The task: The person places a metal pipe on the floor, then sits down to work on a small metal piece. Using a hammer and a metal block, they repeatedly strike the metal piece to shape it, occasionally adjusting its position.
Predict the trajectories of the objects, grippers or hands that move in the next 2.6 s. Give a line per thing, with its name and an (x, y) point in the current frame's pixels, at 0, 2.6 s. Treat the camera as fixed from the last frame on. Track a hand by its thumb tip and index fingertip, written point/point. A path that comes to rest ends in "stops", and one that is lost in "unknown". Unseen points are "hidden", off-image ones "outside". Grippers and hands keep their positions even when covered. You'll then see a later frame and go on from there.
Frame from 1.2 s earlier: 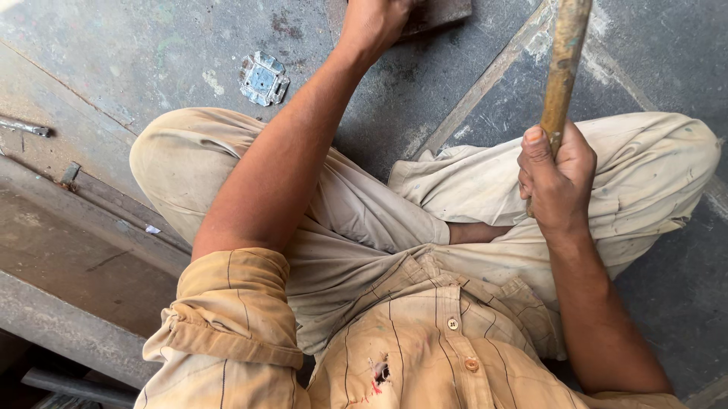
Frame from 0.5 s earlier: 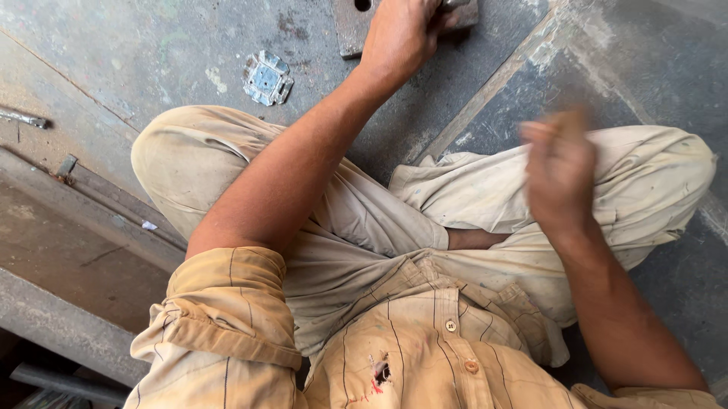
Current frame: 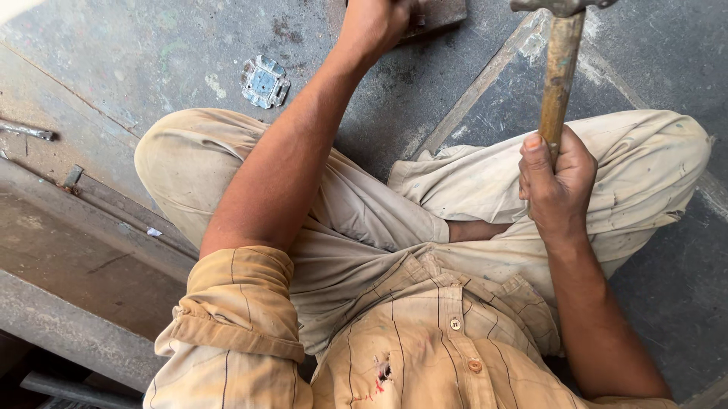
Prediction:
wooden-handled hammer: (557, 91) (575, 87)
left hand: outside (411, 13)/(407, 16)
right hand: (530, 138)/(527, 152) (544, 121)/(542, 136)

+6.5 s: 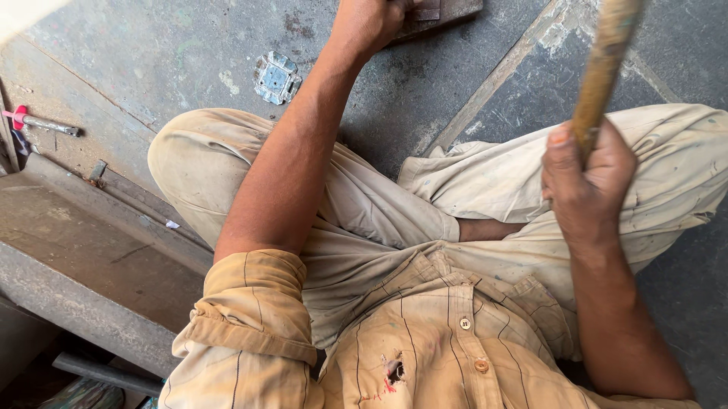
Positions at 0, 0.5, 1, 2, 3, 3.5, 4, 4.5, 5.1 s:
wooden-handled hammer: (599, 74) (695, 146) (550, 84) (504, 59) (576, 104) (557, 81) (712, 67) (468, 58) (579, 80)
right hand: (557, 133)/(556, 148) (577, 116)/(569, 120) (522, 128)/(529, 143) (492, 106)/(510, 120) (537, 115)/(537, 116) (529, 133)/(527, 153) (626, 148)/(598, 154) (476, 109)/(489, 118) (544, 140)/(540, 155)

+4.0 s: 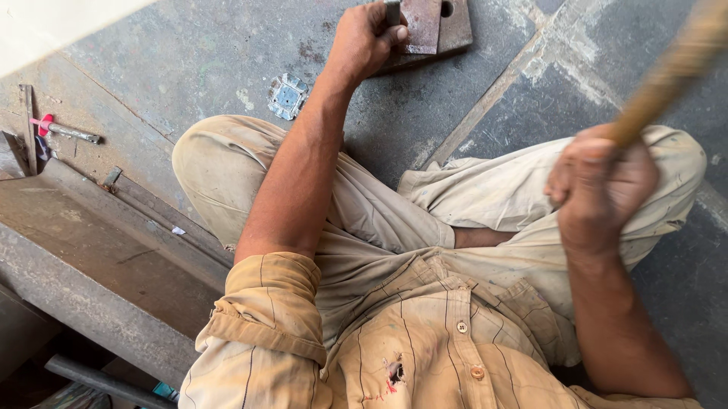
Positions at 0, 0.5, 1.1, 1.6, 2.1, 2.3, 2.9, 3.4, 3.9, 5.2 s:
wooden-handled hammer: (660, 85) (441, 92) (534, 106) (633, 196) (528, 91) (542, 93) (454, 83) (525, 55) (526, 32) (526, 32)
short steel chisel: (392, 15) (399, 23) (400, 14) (407, 23) (407, 20) (409, 25) (414, 30) (394, 23) hidden hidden
rusty flat metal plate: (420, 23) (420, 23) (420, 23) (420, 23) (420, 23) (420, 23) (420, 23) (420, 23) (451, 35) (472, 38)
left hand: (407, 29)/(402, 27) (410, 34)/(403, 31) (411, 28)/(406, 24) (415, 37)/(406, 33) (423, 27)/(422, 22) (422, 36)/(417, 36) (424, 40)/(415, 32) (401, 23)/(394, 26) (433, 21)/(429, 30) (446, 46)/(453, 34)
right hand: (596, 154)/(575, 163) (468, 127)/(480, 136) (528, 152)/(526, 167) (632, 181)/(595, 159) (518, 138)/(524, 145) (528, 140)/(533, 149) (477, 127)/(491, 137) (520, 88)/(515, 105) (497, 82)/(493, 72) (488, 90)/(494, 76)

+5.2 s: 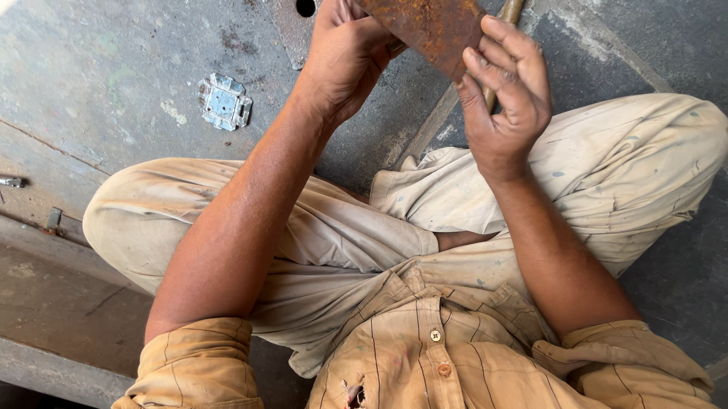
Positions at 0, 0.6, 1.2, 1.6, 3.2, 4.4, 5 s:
wooden-handled hammer: (496, 74) (496, 74) (499, 52) (485, 59) (481, 57) (538, 67) (680, 214)
rusty flat metal plate: (430, 20) (375, 4) outside outside hidden hidden hidden
left hand: (403, 19)/(408, 2) outside outside outside outside outside outside
right hand: (460, 73)/(466, 57) (463, 50)/(462, 40) (478, 51)/(488, 42) (475, 50)/(480, 55) (502, 35)/(491, 24) (506, 89)/(508, 76) (654, 190)/(656, 167)

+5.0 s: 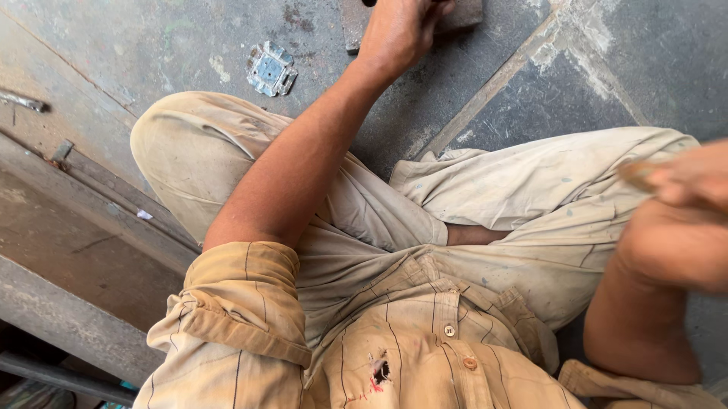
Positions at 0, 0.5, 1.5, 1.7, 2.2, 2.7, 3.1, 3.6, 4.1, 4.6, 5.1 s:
wooden-handled hammer: (694, 182) (546, 72) (516, 76) (543, 83) (685, 91) (489, 73) (536, 98) (529, 92) (522, 86) (610, 103) (725, 242)
short steel chisel: hidden hidden outside outside (409, 2) outside outside outside outside outside outside
right hand: (674, 161)/(674, 145) (521, 119)/(524, 130) (499, 121)/(508, 130) (520, 136)/(519, 145) (616, 143)/(610, 135) (493, 125)/(503, 130) (511, 148)/(512, 156) (674, 181)/(662, 172) (500, 146)/(503, 155) (549, 165)/(543, 176) (663, 204)/(637, 183)

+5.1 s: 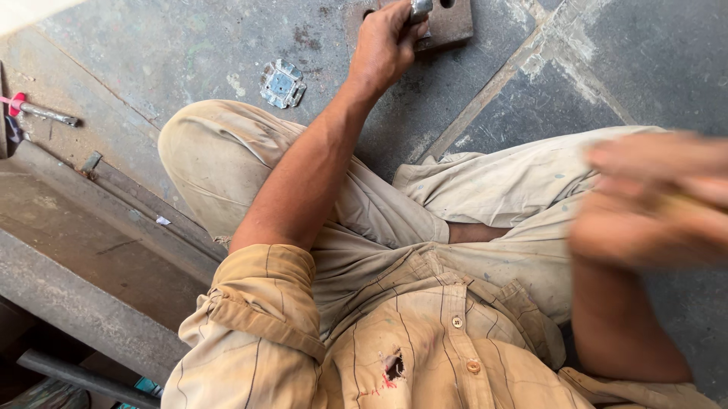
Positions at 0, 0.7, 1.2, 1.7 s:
wooden-handled hammer: (696, 212) (548, 109) (507, 107) (471, 106)
short steel chisel: (417, 13) (398, 1) (406, 9) outside
left hand: (423, 24)/(419, 19) (413, 5)/(410, 3) (415, 22)/(414, 18) (411, 13)/(412, 6)
right hand: (637, 181)/(616, 166) (519, 156)/(518, 173) (702, 192)/(653, 183) (470, 154)/(481, 161)

